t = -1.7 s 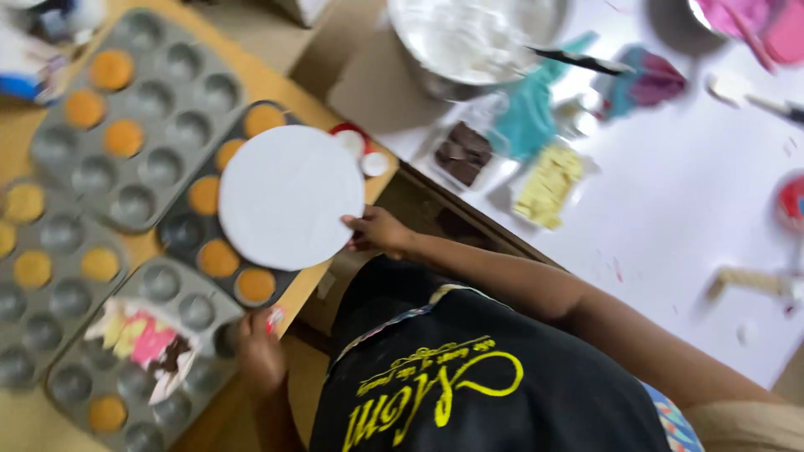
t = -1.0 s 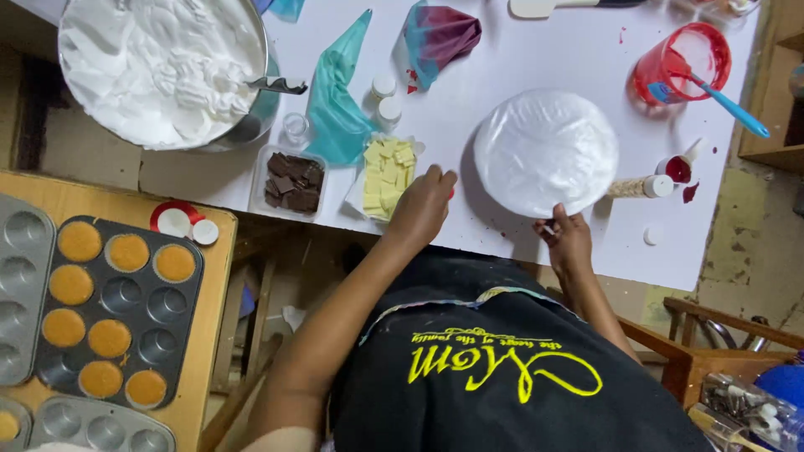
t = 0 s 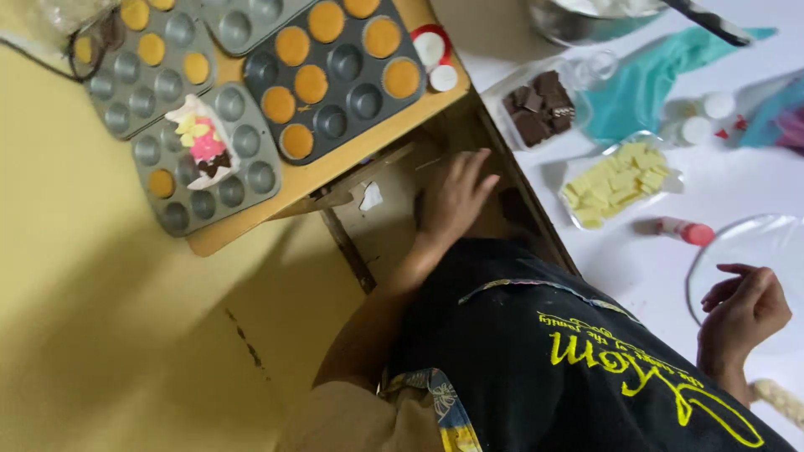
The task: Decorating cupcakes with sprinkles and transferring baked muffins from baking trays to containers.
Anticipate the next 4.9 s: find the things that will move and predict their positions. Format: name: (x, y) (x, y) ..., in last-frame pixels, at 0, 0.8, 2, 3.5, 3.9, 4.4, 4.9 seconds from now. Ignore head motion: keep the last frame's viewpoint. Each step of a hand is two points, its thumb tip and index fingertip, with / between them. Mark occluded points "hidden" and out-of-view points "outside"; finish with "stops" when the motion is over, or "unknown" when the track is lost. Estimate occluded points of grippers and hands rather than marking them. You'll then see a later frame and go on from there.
container of pink, yellow and brown chocolate hearts: (201, 141) (236, 121) (642, 190) (530, 121) stops
golden cupcake: (161, 183) (161, 183) (161, 183) (343, 38) (334, 35) (344, 48) (340, 40)
orange cupcake: outside outside outside outside outside outside (272, 61)
left hand: (494, 179)/(485, 155) (221, 150)/(220, 154) (403, 127)/(409, 124) (362, 60)/(353, 20) outside outside (280, 55)/(261, 27)
right hand: (767, 269)/(719, 270) (349, 126)/(354, 129) (674, 214)/(680, 228) (383, 116)/(381, 105) (377, 106)/(375, 93) (347, 62)/(331, 35) (337, 61)/(327, 31)

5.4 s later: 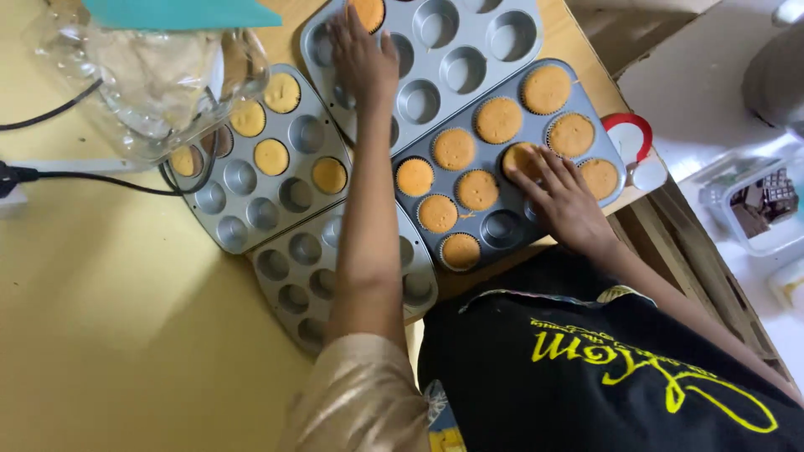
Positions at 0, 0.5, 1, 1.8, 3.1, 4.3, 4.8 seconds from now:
orange cupcake: (367, 13) (367, 13) (367, 13) (367, 13) (368, 11) (550, 202) (537, 209)
pale yellow cupcake: (270, 157) (270, 157) (271, 153) hidden (503, 226) stops
left hand: (381, 37)/(346, 10) (355, 175)/(321, 156) (294, 150)/(252, 147) (530, 244)/(527, 217) (377, 7)/outside (494, 206)/(484, 161) (279, 144)/(253, 136)
right hand: (535, 199)/(513, 167) (570, 194)/(574, 158) (558, 222)/(551, 189) (554, 203)/(544, 189) (534, 261)/(514, 237) (557, 215)/(551, 184) (541, 233)/(531, 195)

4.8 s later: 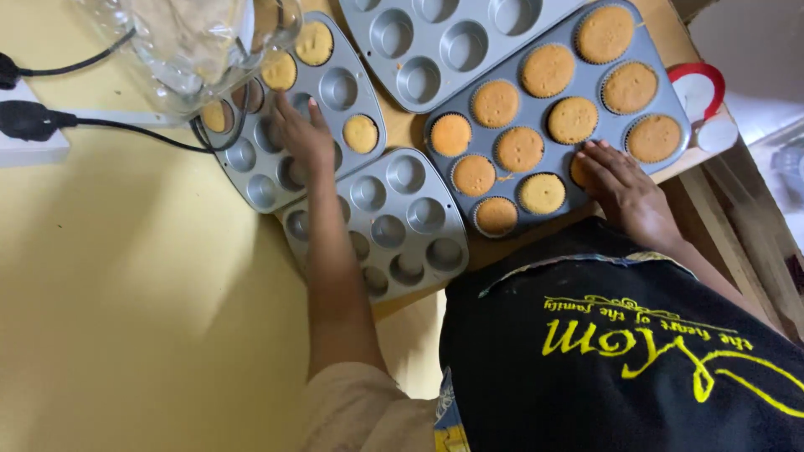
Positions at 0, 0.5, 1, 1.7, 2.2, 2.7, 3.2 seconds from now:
orange cupcake: (585, 169) (589, 170) (603, 159) (603, 159) (603, 159) (603, 159) hidden
golden brown cupcake: (519, 148) (519, 148) (519, 148) (524, 144) (476, 128) (401, 175) (405, 168)
pale yellow cupcake: (278, 70) (276, 77) (497, 144) (609, 172) (546, 148) (515, 148) (534, 142)
left hand: (310, 99)/(283, 90) (296, 77)/(253, 71) (512, 172)/(477, 119) (523, 171)/(523, 121) (474, 142)/(456, 112) (421, 181)/(383, 156) (461, 90)/(423, 61)
right hand: (587, 197)/(579, 155) (592, 191)/(583, 159) (564, 197)/(579, 149) (577, 199)/(602, 145) (532, 171)/(535, 124) (506, 176)/(501, 127) (563, 195)/(570, 148)

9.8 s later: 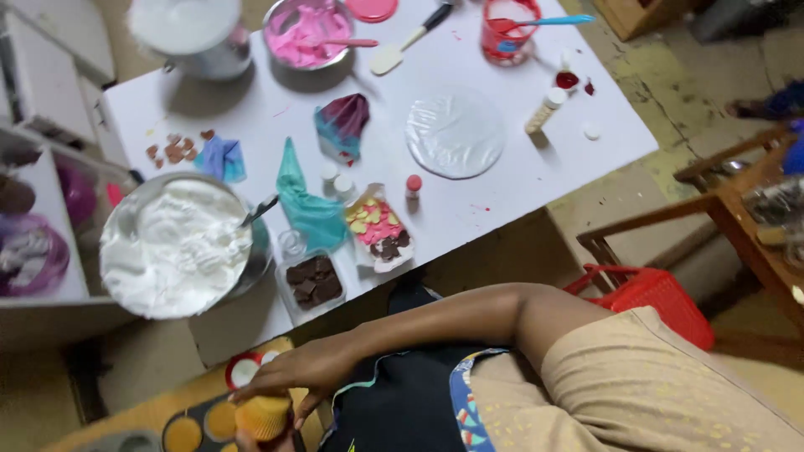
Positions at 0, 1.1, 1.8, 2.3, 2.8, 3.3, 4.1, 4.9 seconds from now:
orange cupcake: (263, 416) outside stops
left hand: (237, 440)/(236, 406) outside outside outside outside outside outside outside
right hand: (293, 420)/(239, 394) (296, 425)/(291, 423) (315, 405)/(306, 402) (287, 436)/(282, 432) (263, 450)/(259, 447) outside/(262, 450) outside outside

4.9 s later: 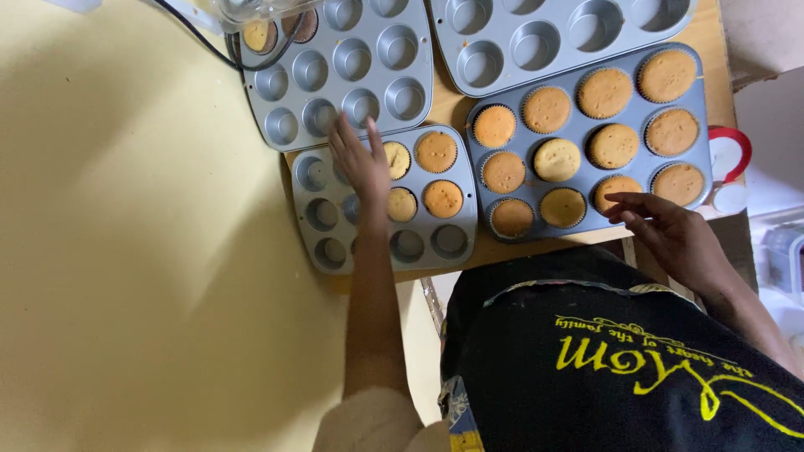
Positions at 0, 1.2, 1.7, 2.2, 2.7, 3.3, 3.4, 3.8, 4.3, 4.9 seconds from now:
chocolate cupcake: (299, 25) (302, 29) (345, 97) (390, 169) (437, 243) (445, 238) stops
yellow cupcake with dark edge: (259, 35) hidden (293, 36) (290, 37) (343, 137) (401, 247) (407, 253) stops
left hand: (368, 125)/(340, 110) (317, 30)/(292, 24) (292, 32)/(268, 40) (293, 42)/(288, 54) (454, 254)/(418, 219) (395, 249)/(386, 230) (403, 253)/(390, 232) (394, 239)/(386, 228) (489, 220)/(475, 198) (526, 157)/(509, 123)
right hand: (624, 216)/(610, 201) (619, 210)/(606, 202) (614, 207)/(600, 199) (617, 201)/(605, 192) (620, 208)/(605, 199) (683, 280)/(661, 261) (690, 290)/(667, 268) (712, 312)/(691, 286) (623, 283)/(612, 249) (579, 215)/(600, 163)

